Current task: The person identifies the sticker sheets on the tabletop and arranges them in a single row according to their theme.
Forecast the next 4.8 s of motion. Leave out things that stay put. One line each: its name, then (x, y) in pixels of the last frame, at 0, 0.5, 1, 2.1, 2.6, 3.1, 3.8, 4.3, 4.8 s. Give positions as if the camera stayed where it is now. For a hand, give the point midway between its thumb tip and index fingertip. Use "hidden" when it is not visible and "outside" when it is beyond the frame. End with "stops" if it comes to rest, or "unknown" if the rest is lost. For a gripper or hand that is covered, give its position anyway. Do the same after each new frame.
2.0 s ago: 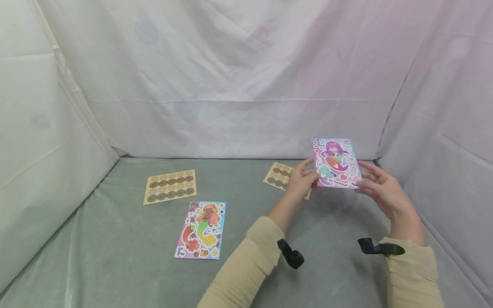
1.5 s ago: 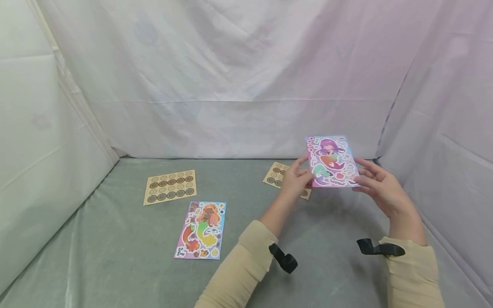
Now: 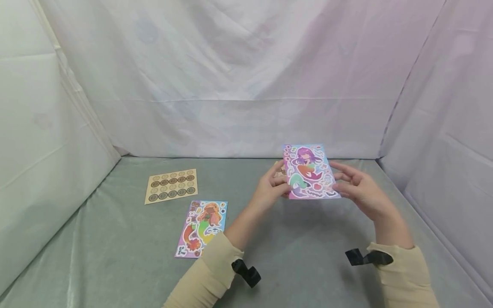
purple-haired mermaid sticker sheet: (309, 170) (296, 174) (284, 181) (266, 202) (257, 208) (256, 216) (255, 223) (254, 225) (254, 226)
left hand: (290, 172) (277, 175) (264, 182) (244, 206) (237, 212) (235, 220) (235, 226) (235, 229) (235, 230)
right hand: (334, 174) (319, 178) (306, 187) (287, 210) (280, 216) (278, 222) (276, 228) (275, 231) (275, 232)

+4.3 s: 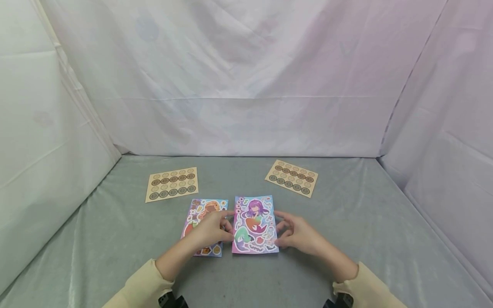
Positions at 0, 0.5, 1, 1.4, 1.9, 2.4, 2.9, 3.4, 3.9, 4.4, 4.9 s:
left hand: (236, 227) (236, 228) (236, 228) (237, 229) (238, 231) (238, 229) (237, 226) (239, 217) (243, 207) (247, 195) (252, 188)
right hand: (276, 229) (276, 230) (275, 231) (274, 231) (273, 233) (274, 232) (278, 228) (284, 220) (294, 210) (303, 201) (309, 189)

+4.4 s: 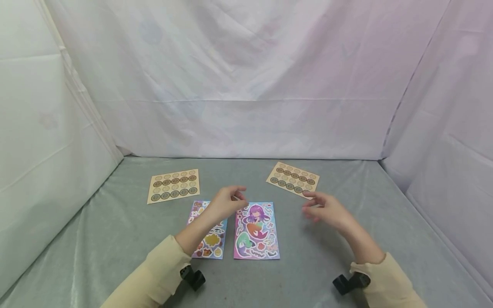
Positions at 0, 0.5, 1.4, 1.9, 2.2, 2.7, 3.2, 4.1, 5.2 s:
left hand: (248, 197) (253, 190) (259, 174) (262, 169) (265, 166) (269, 165) (273, 166) (274, 171) (273, 171)
right hand: (305, 204) (310, 191) (321, 182) stops

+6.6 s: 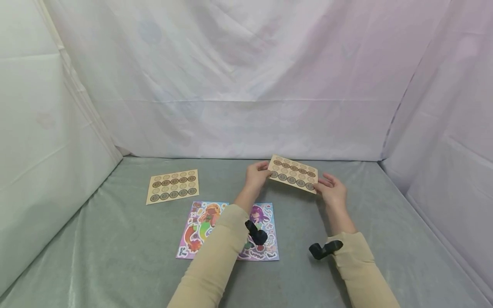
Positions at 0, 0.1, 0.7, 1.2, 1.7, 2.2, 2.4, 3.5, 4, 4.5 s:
tan sheet of round stickers: (293, 174) (293, 173) (294, 172) (295, 179) (295, 188) (298, 197) (299, 201) (301, 196) (305, 188) (304, 186)
left hand: (271, 168) (271, 168) (271, 168) (271, 171) (271, 177) (273, 182) (275, 184) (272, 179) (277, 181) (283, 186)
right hand: (322, 179) (322, 179) (324, 179) (327, 182) (327, 182) (322, 189) (320, 192) (322, 188) (327, 182) (326, 181)

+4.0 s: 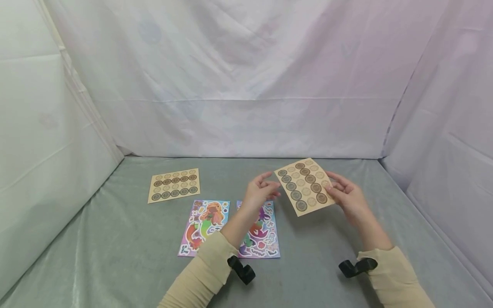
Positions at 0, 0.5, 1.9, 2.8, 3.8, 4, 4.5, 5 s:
tan sheet of round stickers: (306, 186) (304, 184) (311, 197) (311, 204) (310, 217) (310, 220) (310, 224) (310, 226)
left hand: (277, 179) (284, 184) (289, 190) (290, 199) (289, 213) (289, 215) (289, 218) (289, 220)
right hand: (328, 180) (326, 179) (331, 187) (330, 195) (327, 210) (327, 212) (327, 216) (327, 220)

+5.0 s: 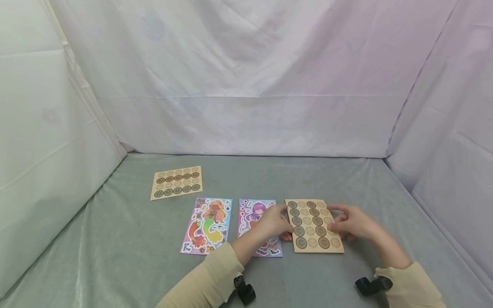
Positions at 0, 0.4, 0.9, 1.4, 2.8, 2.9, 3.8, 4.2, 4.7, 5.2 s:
left hand: (292, 219) (292, 220) (292, 221) (293, 222) (299, 217) (299, 215) (288, 201) (277, 194) (255, 185) (234, 178)
right hand: (330, 220) (329, 222) (328, 223) (328, 223) (330, 217) (330, 215) (324, 198) (321, 192) (311, 186) (299, 180)

